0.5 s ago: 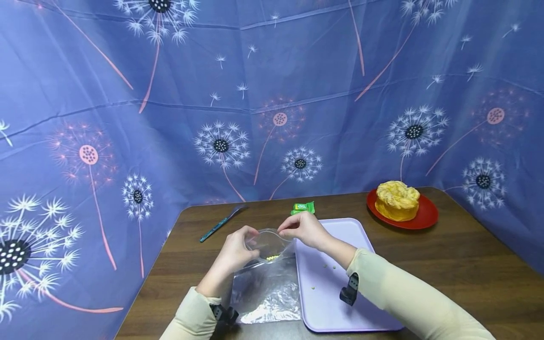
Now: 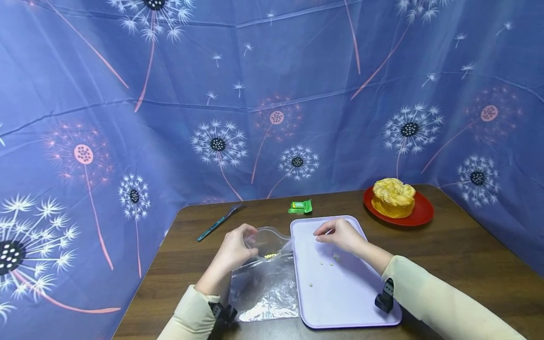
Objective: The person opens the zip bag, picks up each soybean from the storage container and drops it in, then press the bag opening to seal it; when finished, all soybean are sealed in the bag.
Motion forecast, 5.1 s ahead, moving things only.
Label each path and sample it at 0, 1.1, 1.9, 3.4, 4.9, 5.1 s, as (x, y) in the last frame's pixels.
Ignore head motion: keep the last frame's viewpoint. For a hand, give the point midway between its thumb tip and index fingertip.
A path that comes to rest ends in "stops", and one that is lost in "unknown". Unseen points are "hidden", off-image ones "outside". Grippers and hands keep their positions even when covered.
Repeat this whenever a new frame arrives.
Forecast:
soybean: (334, 256) (324, 239) (278, 232) hidden hidden hidden
right hand: (322, 239) (328, 242) (283, 234) (343, 262) (319, 229) (344, 233)

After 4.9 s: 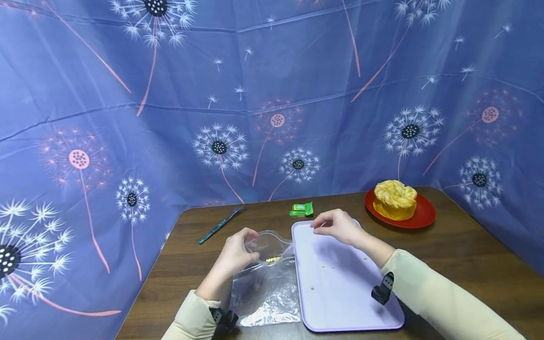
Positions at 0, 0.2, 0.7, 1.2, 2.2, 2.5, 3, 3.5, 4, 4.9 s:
soybean: (323, 266) (323, 266) (323, 266) (323, 266) (323, 266) (323, 266) (323, 264) (321, 261) (285, 237) hidden
right hand: (319, 231) (344, 235) (369, 258) (362, 253) (294, 236) (319, 246) (331, 268) (327, 262) (291, 239) (335, 253)

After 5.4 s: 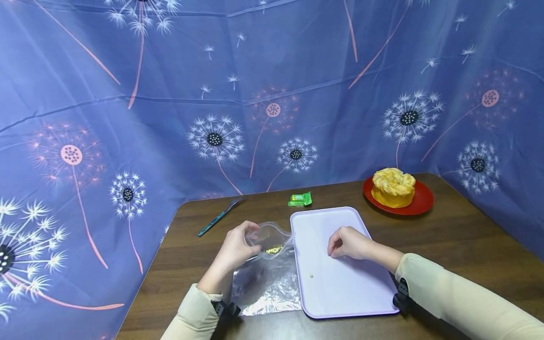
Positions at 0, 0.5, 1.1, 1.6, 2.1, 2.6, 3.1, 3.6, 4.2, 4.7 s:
soybean: (331, 255) (313, 233) (281, 234) hidden hidden hidden hidden hidden hidden hidden
soybean: (311, 276) (311, 276) (311, 276) (311, 276) (309, 275) (308, 265) (281, 232) hidden hidden hidden
left hand: (264, 241) (264, 241) (264, 242) (265, 241) (265, 241) (264, 242) (265, 241) (262, 242) (259, 235) (239, 233)
right hand: (337, 258) (320, 236) (288, 236) (313, 247) (317, 280) (314, 268) (288, 234) (288, 223) (289, 237) (289, 226)

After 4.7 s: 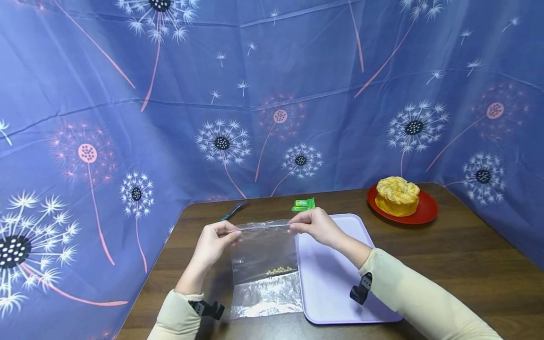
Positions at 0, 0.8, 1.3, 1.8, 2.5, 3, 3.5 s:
left hand: (243, 234) (285, 235) (283, 239) (272, 237) (247, 236) (234, 235) (231, 233)
right hand: (293, 230) (287, 235) (286, 238) (289, 235) (294, 232) stops

